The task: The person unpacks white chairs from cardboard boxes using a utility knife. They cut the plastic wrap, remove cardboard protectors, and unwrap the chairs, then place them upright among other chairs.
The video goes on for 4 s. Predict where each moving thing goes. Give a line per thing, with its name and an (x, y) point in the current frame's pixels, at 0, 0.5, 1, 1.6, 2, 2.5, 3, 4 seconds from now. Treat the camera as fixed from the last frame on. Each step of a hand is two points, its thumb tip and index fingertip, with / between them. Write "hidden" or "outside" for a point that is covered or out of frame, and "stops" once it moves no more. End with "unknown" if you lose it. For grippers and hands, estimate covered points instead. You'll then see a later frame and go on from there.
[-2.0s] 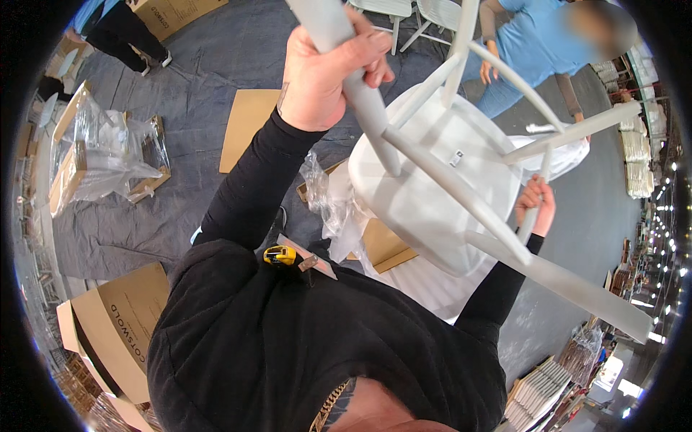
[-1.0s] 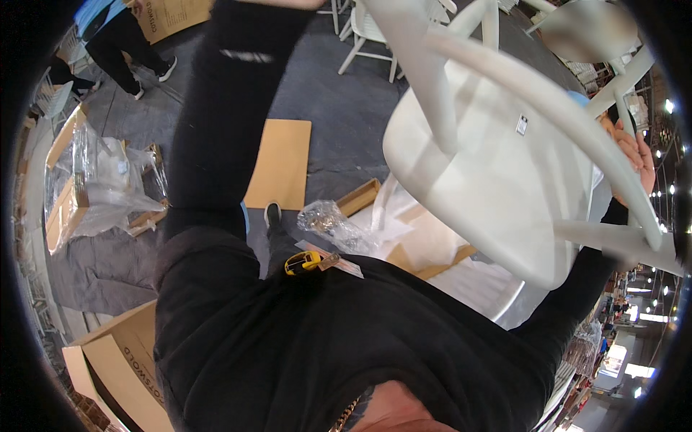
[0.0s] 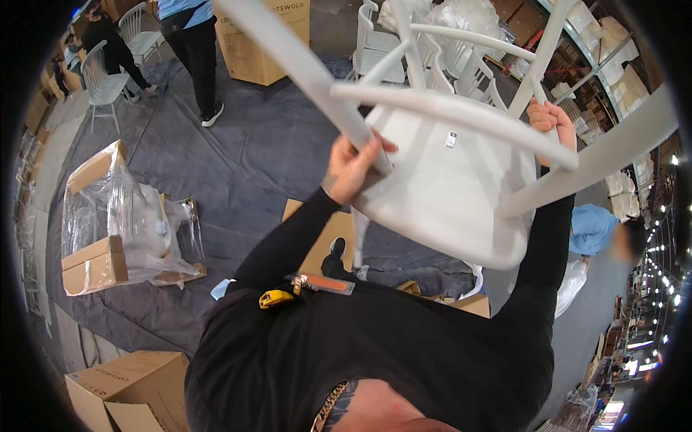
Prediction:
white spindle-back chair: (446, 184) (362, 119) (313, 84) (255, 80) (258, 103) (242, 82) (285, 93) (362, 85)
left hand: (379, 138)/(385, 139) (337, 52)/(330, 58) (294, 47)/(290, 49) (286, 56)/(278, 59) (288, 57)/(281, 61) (126, 128)/(111, 131) (155, 97)/(154, 106) (321, 60)/(307, 68)
right hand: (547, 103)/(537, 99) (452, 87)/(436, 84) (393, 87)/(389, 98) (266, 105)/(264, 78) (271, 90)/(268, 79) (283, 84)/(277, 83) (311, 96)/(309, 92) (364, 87)/(360, 86)

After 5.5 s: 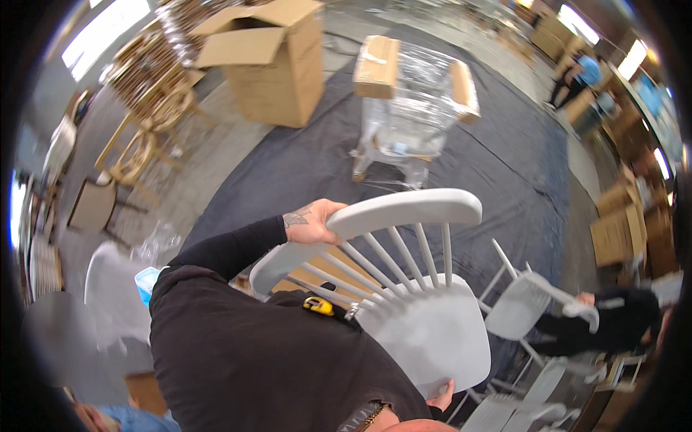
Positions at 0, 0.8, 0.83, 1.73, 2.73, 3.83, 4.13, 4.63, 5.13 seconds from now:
white spindle-back chair: (411, 308) (328, 276) (324, 273) (287, 191) (372, 173) (544, 181) (557, 158) (556, 124) (531, 76)
left hand: (338, 243)/(355, 225) (211, 304)/(207, 283) (208, 302)/(204, 282) (162, 246)/(161, 234) (216, 158)/(223, 148) (503, 102)/(508, 99) (532, 88)/(534, 86) (532, 82)/(528, 79) (509, 46)/(503, 43)
right hand: (451, 378)/(447, 374) (438, 270)/(432, 272) (435, 267)/(429, 269) (381, 187)/(384, 190) (465, 217)/(460, 225) (565, 270)/(558, 270) (582, 247)/(576, 246) (587, 175)/(582, 179) (564, 113)/(560, 116)

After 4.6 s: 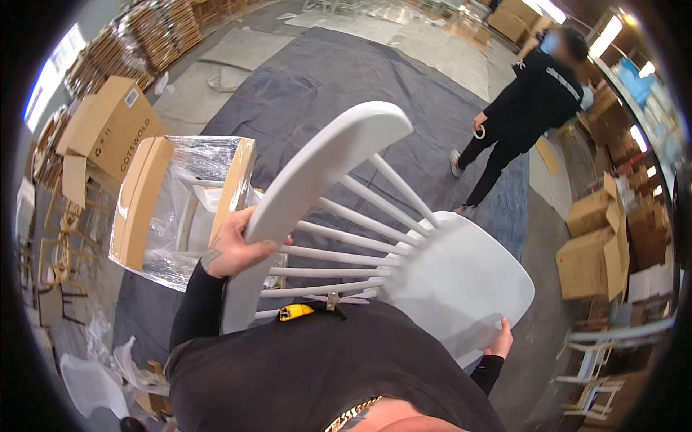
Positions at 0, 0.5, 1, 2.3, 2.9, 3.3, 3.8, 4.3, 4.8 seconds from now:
white spindle-back chair: (422, 270) (402, 127) (361, 48) outside outside outside (232, 4) stops
left hand: (276, 252)/(286, 223) (293, 97)/(292, 89) (276, 52)/(269, 52) outside/(215, 0) outside outside outside outside outside
right hand: (506, 319)/(498, 319) (494, 174)/(487, 178) (427, 64)/(427, 69) outside outside outside (252, 12)/(252, 17) (243, 24)/(247, 25) (223, 29)/(228, 32)

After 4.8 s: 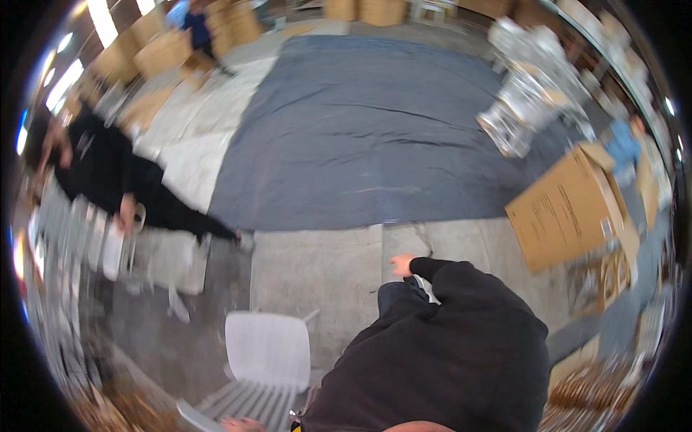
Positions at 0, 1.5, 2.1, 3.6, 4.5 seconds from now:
large Cotswold cardboard box: (568, 211) (568, 211) (592, 144) (603, 147) (596, 148)
left hand: (235, 410)/(216, 409) (477, 107)/(477, 107) (484, 119)/(482, 121) (580, 146)/(575, 157) (580, 148)/(572, 159)
right hand: (392, 274)/(388, 264) (510, 200)/(507, 207) (599, 152)/(610, 154) (598, 148)/(599, 160) (589, 179)/(578, 192)

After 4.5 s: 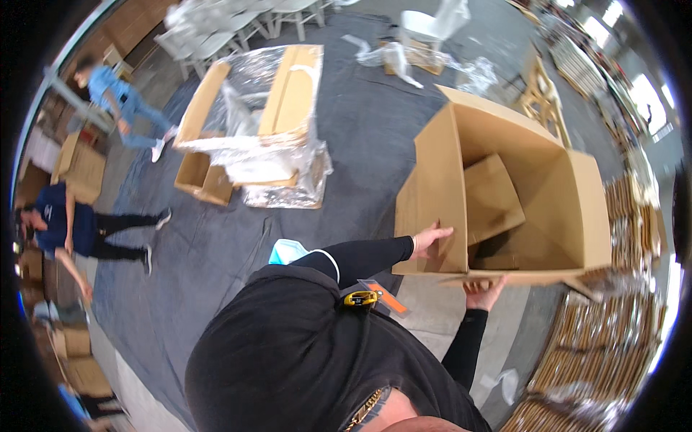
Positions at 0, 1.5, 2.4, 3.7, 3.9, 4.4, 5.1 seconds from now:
large Cotswold cardboard box: (497, 200) (453, 206) stops
yellow utility knife: (360, 298) (197, 213) (295, 179) (260, 192) (254, 188) (244, 179) (248, 173)
plastic-wrapped chair bundle with cardboard protectors: (259, 124) (268, 124) (278, 126) (273, 124) (272, 126) (273, 131) (272, 134)
left hand: (455, 228)/(439, 221) (245, 173)/(243, 150) (250, 175)/(252, 157) (245, 168)/(246, 162) (245, 168)/(246, 166) (242, 173)/(244, 166) (243, 167)/(244, 168)
right hand: (507, 277)/(490, 276) (185, 188)/(171, 177) (288, 198)/(291, 199) (253, 201)/(253, 202) (248, 193)/(250, 195) (244, 195)/(252, 188) (249, 189)/(257, 183)

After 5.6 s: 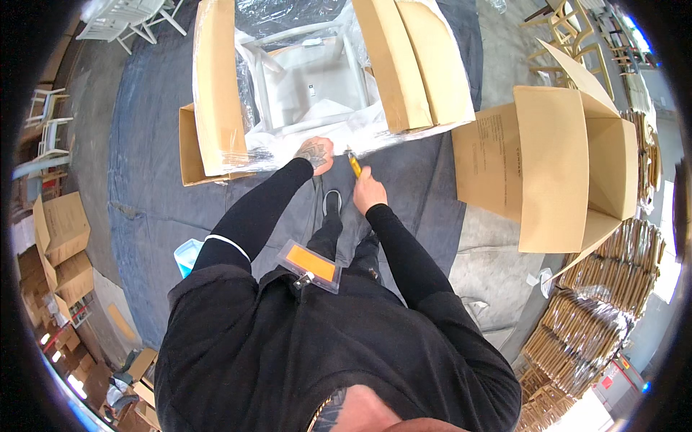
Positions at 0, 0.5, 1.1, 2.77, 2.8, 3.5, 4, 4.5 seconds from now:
yellow utility knife: (355, 165) (399, 219) (414, 237) (374, 192) (374, 191) (345, 161) (339, 152) (353, 183)
plastic-wrapped chair bundle with cardboard protectors: (322, 81) (323, 78) (316, 83) (316, 134) stops
left hand: (328, 157)/(326, 153) (214, 227)/(213, 220) (297, 259)/(297, 240) (325, 154)/(320, 145) (325, 155)/(320, 147) (326, 155)/(325, 147) (326, 156)/(325, 147) (326, 163)/(326, 151)
right hand: (360, 183)/(367, 175) (403, 233)/(407, 227) (412, 251)/(419, 242) (371, 197)/(374, 193) (371, 197)/(373, 193) (346, 172)/(351, 168) (343, 163)/(345, 159) (351, 192)/(357, 190)

